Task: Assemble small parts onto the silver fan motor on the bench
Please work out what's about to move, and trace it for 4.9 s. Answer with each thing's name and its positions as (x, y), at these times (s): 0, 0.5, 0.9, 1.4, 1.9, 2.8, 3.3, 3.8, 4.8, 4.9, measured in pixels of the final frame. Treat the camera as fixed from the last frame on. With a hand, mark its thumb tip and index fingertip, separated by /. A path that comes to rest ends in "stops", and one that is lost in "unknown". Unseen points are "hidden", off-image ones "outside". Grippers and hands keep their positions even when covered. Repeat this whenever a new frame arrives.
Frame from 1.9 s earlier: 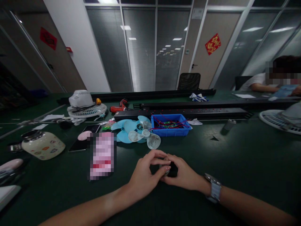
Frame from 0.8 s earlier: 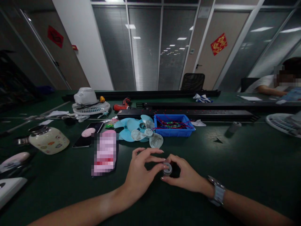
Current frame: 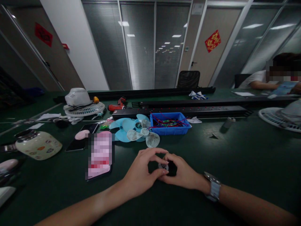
left hand: (165, 170)/(168, 154) (160, 168)/(163, 152) (150, 159)/(149, 151) (135, 167)/(137, 157) (165, 165)/(166, 161) (167, 166)/(164, 161) (138, 163)/(137, 156) (147, 162)/(146, 157) (162, 167)/(169, 152) (161, 166)/(170, 157)
right hand: (160, 178)/(165, 169) (160, 180)/(164, 168) (160, 180)/(163, 168) (160, 180)/(163, 168) (160, 179)/(164, 168) (160, 179)/(163, 168) (160, 180)/(163, 169) (160, 180)/(163, 169) (160, 179)/(160, 164) (160, 178)/(159, 164)

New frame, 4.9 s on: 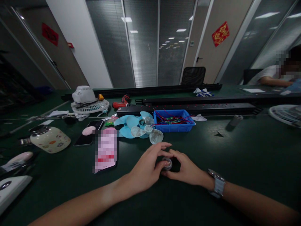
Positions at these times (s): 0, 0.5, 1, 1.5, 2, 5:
left hand: (164, 162)/(173, 153) (170, 162)/(167, 151) (151, 153)/(147, 143) (142, 161)/(141, 148) (167, 163)/(166, 157) (168, 164)/(169, 161)
right hand: (164, 174)/(163, 160) (164, 173)/(168, 166) (164, 175)/(167, 165) (163, 175)/(167, 165) (164, 175)/(167, 165) (187, 158)/(187, 142)

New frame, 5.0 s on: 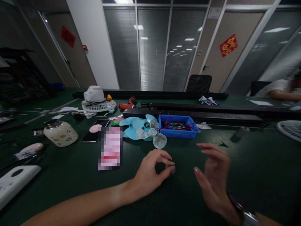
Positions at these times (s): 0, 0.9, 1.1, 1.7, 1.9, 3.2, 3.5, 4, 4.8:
left hand: (172, 168)/(173, 166) (155, 162)/(152, 157) (148, 166)/(146, 160) (168, 163)/(165, 158) (170, 165)/(168, 160) (172, 169)/(175, 156) (173, 167)/(175, 156) (177, 171)/(171, 160) (149, 166)/(147, 158)
right hand: (192, 164)/(192, 148) (166, 178)/(165, 164) (166, 177)/(166, 164) (166, 179)/(164, 167) stops

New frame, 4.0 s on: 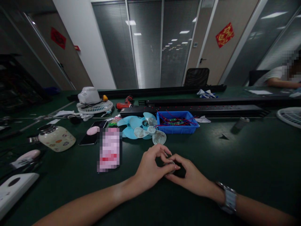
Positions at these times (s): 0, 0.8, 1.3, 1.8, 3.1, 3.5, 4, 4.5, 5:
left hand: (177, 167)/(170, 156) (150, 165)/(147, 156) (166, 160)/(164, 155) (172, 164)/(172, 159) (169, 159)/(165, 156) (148, 161)/(149, 158) (147, 161)/(148, 159) (171, 163)/(170, 158) (173, 166)/(172, 159)

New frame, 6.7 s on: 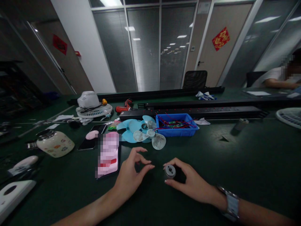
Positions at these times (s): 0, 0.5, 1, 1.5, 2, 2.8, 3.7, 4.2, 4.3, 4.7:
left hand: (151, 164)/(147, 152) (145, 165)/(147, 156) (169, 167)/(168, 160) (170, 168)/(170, 161) (173, 171)/(171, 163) (168, 178)/(170, 155) (169, 181)/(170, 163) (167, 178)/(169, 164) (167, 179)/(169, 165) (168, 179)/(170, 167)
right hand: (167, 183)/(165, 170) (167, 183)/(166, 169) (167, 183)/(168, 173) (167, 182)/(167, 173) (166, 182)/(167, 172) (174, 178)/(168, 161) (179, 162)/(174, 161) (183, 173)/(177, 167) (182, 171)/(179, 168) (168, 169)/(166, 165)

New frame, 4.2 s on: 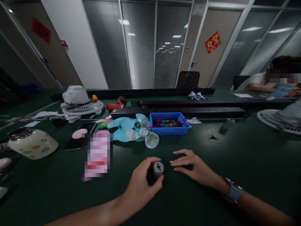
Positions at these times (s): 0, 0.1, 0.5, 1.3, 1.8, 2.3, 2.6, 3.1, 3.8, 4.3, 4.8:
right hand: (175, 171)/(169, 165) (174, 168)/(171, 165) (161, 167)/(159, 163) (160, 167)/(161, 166) (170, 159)/(168, 156) (179, 169)/(177, 166) (161, 169)/(159, 163) (160, 167)/(158, 164) (159, 168)/(158, 166) (178, 165)/(178, 162) (178, 166)/(177, 162)

